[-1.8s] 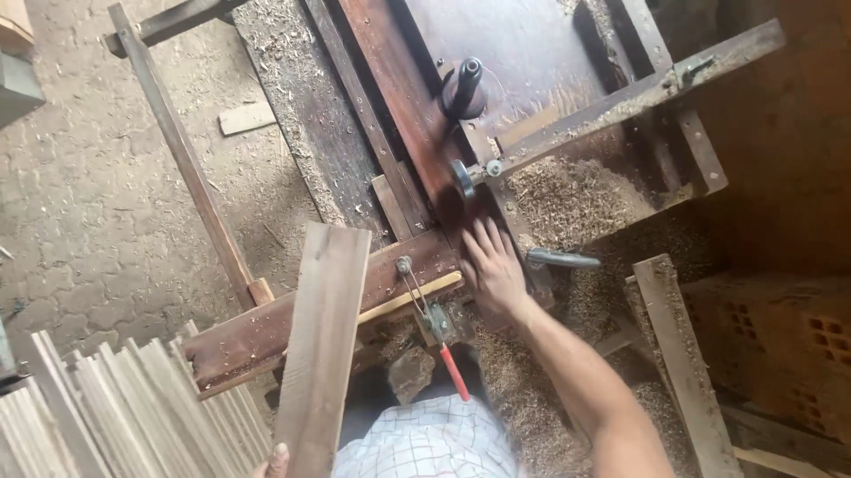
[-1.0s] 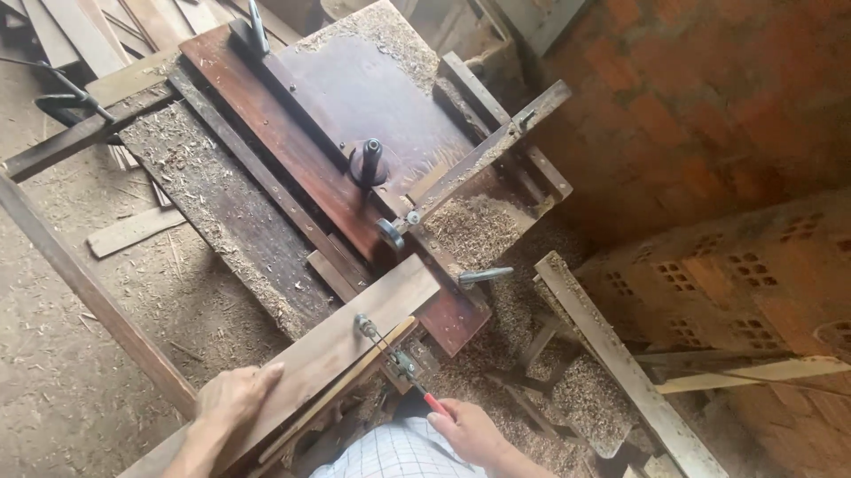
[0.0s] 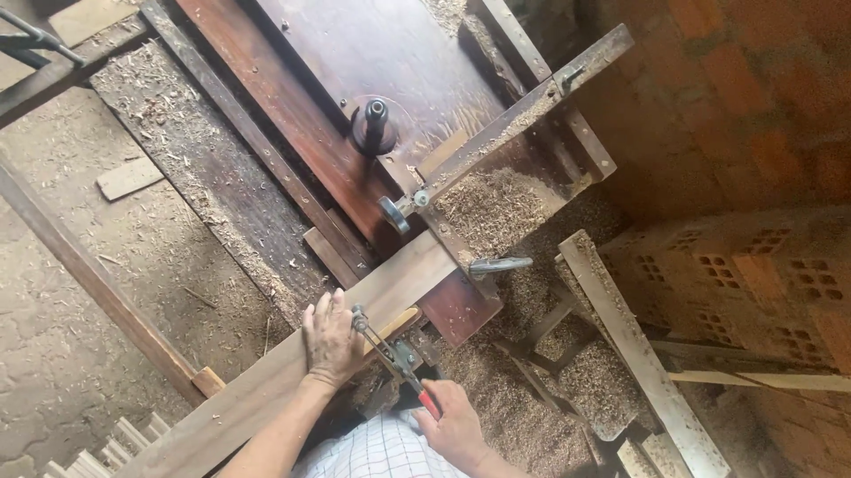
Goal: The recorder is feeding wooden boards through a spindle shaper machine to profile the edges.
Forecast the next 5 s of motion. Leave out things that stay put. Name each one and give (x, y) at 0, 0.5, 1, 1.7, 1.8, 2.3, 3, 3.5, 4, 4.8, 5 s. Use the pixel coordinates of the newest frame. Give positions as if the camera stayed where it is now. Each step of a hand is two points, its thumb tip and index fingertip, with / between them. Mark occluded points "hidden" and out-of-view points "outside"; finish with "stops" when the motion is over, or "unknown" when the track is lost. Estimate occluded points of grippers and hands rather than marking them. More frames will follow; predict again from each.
pale wooden board: (282, 378) (276, 378) (232, 346) (199, 283) (200, 278) (195, 266) (187, 255) (184, 252) (174, 247) (159, 239) (159, 233)
toggle clamp with red handle: (400, 361) (396, 359) (374, 326) (332, 274) (331, 271) (322, 269) (316, 261) (312, 259) (307, 255) (302, 241) (301, 238)
reddish-brown wooden sliding carriage with pale fence: (319, 385) (319, 385) (263, 366) (233, 301) (234, 295) (227, 286) (220, 276) (214, 274) (205, 270) (191, 261) (190, 255)
left hand: (358, 322)/(352, 313) (349, 329)/(345, 313) (328, 335)/(306, 302) (285, 291)/(267, 258) (284, 290)/(266, 258) (277, 285)/(254, 257) (272, 275)/(249, 244) (265, 269)/(246, 242) (259, 266)/(239, 238) (253, 255)/(229, 227) (250, 251)/(229, 221)
right hand: (419, 411)/(428, 376) (416, 389)/(423, 373) (340, 280)/(334, 235) (300, 229)/(293, 186) (299, 227)/(292, 184) (292, 219)/(287, 179) (286, 210)/(283, 171) (284, 205)/(281, 167) (278, 201)/(276, 164) (269, 188)/(265, 150) (266, 184)/(263, 146)

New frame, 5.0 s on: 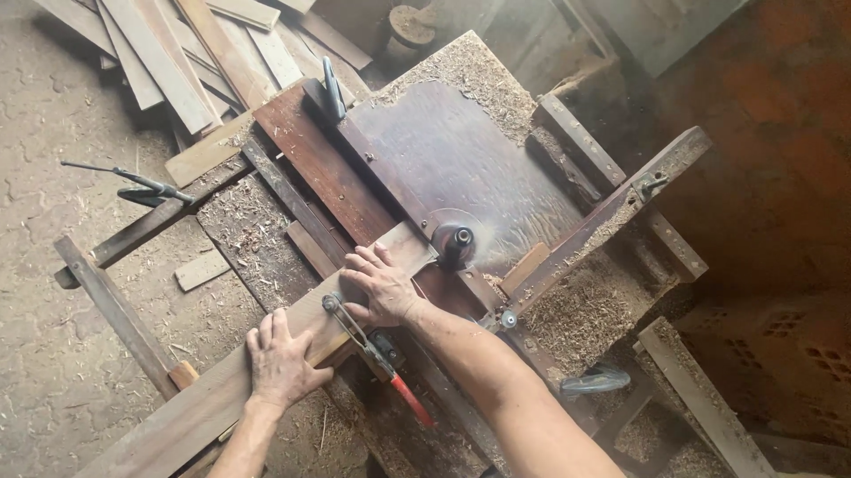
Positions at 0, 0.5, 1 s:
pale wooden board: (250, 368) (173, 349) (166, 372)
toggle clamp with red handle: (378, 357) (337, 312) (328, 336)
reddish-brown wooden sliding carriage with pale fence: (279, 392) (213, 378) (196, 403)
left hand: (330, 374)/(310, 344) (294, 331)/(274, 300) (283, 347)/(256, 313)
right hand: (347, 308)/(343, 271) (341, 329)/(352, 313) (330, 353)/(337, 355)

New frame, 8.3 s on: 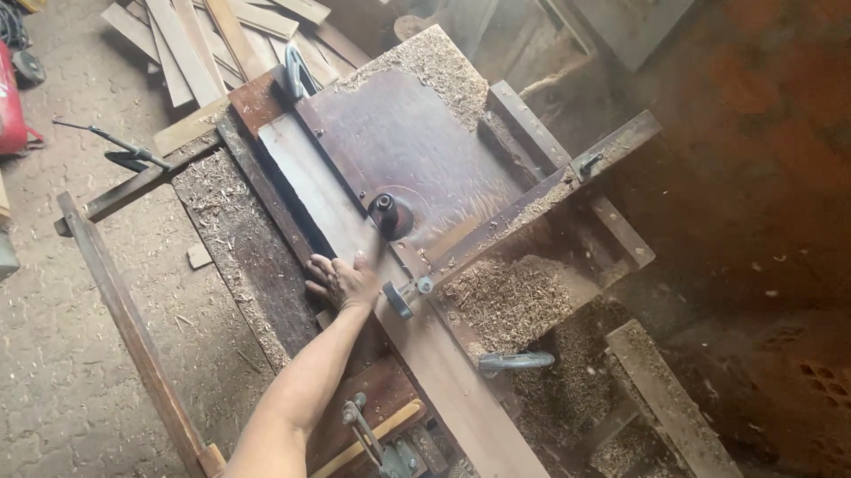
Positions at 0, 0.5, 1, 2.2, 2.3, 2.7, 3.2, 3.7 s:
pale wooden board: (406, 319) (373, 279) (355, 245) (321, 205) (315, 203) (283, 181) (261, 152) (244, 131)
left hand: (360, 250)/(327, 259) (332, 212)/(300, 221) (307, 183)/(281, 194) (352, 237)/(322, 244) (349, 232)/(323, 240) (340, 217)/(320, 228) (320, 197)/(299, 208) (292, 154)/(277, 167)

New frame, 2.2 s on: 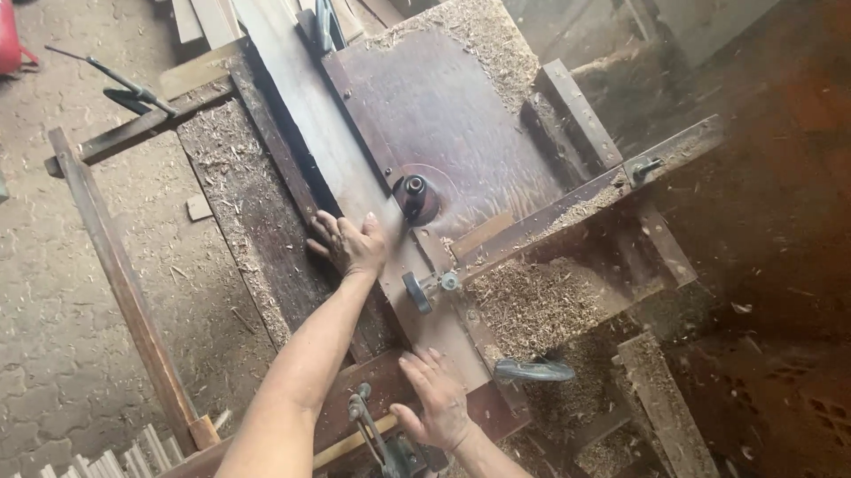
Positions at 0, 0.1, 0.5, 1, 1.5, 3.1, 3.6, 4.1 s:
pale wooden board: (352, 186) (346, 183) (313, 153) (285, 112) (266, 80) (229, 226) (150, 53) (90, 79)
left hand: (371, 215)/(337, 217) (368, 209)/(338, 213) (361, 192)/(336, 200) (340, 165)/(315, 173) (312, 110)/(293, 123) (271, 323)/(290, 329) (261, 235)/(264, 238) (319, 431)/(302, 417)
right hand: (394, 406)/(406, 358) (395, 390)/(401, 350) (382, 371)/(381, 336) (351, 337)/(354, 294) (322, 276)/(328, 232) unknown

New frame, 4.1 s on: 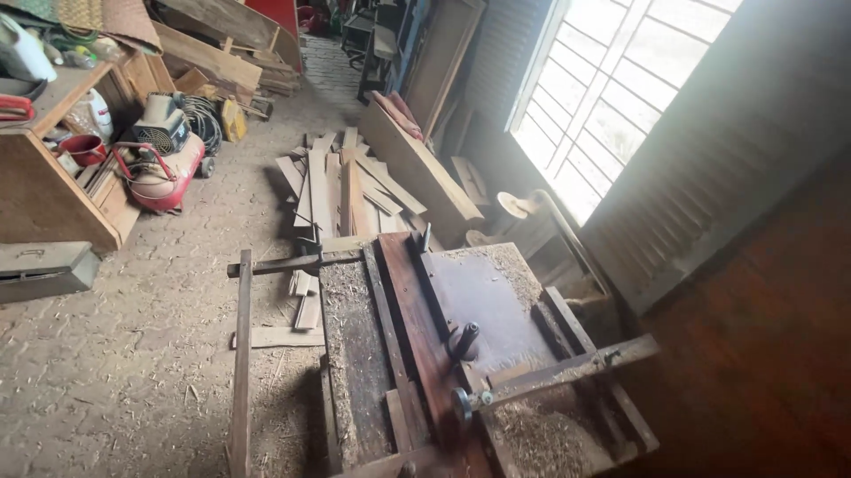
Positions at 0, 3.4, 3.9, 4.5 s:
right hand: (410, 466)/(403, 460) outside unknown

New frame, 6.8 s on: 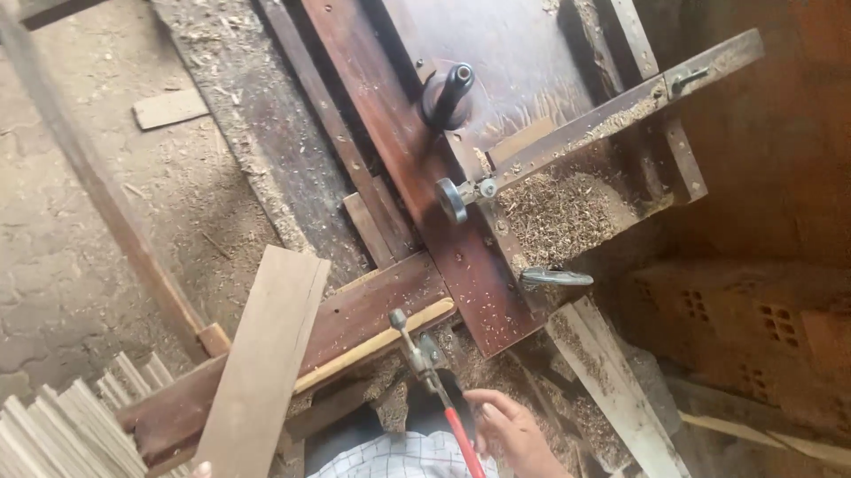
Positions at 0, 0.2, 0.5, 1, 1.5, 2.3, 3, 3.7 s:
pale wooden board: hidden hidden (331, 365) (330, 367) (285, 378) (289, 384) (293, 388) (250, 346)
toggle clamp with red handle: (428, 369) (428, 369) (428, 369) (428, 369) (428, 369) (424, 389) (423, 382) (403, 347)
reddish-brown wooden sliding carriage with pale fence: (308, 348) (308, 348) (308, 348) (308, 348) (308, 348) (308, 348) (308, 348) (282, 368)
right hand: (486, 414)/(467, 396) (473, 353)/(466, 340) (466, 294)/(468, 267) (420, 311)/(416, 282) (438, 283)/(434, 268) (443, 465)/(456, 406) (435, 450)/(446, 428) (395, 279)/(398, 242)

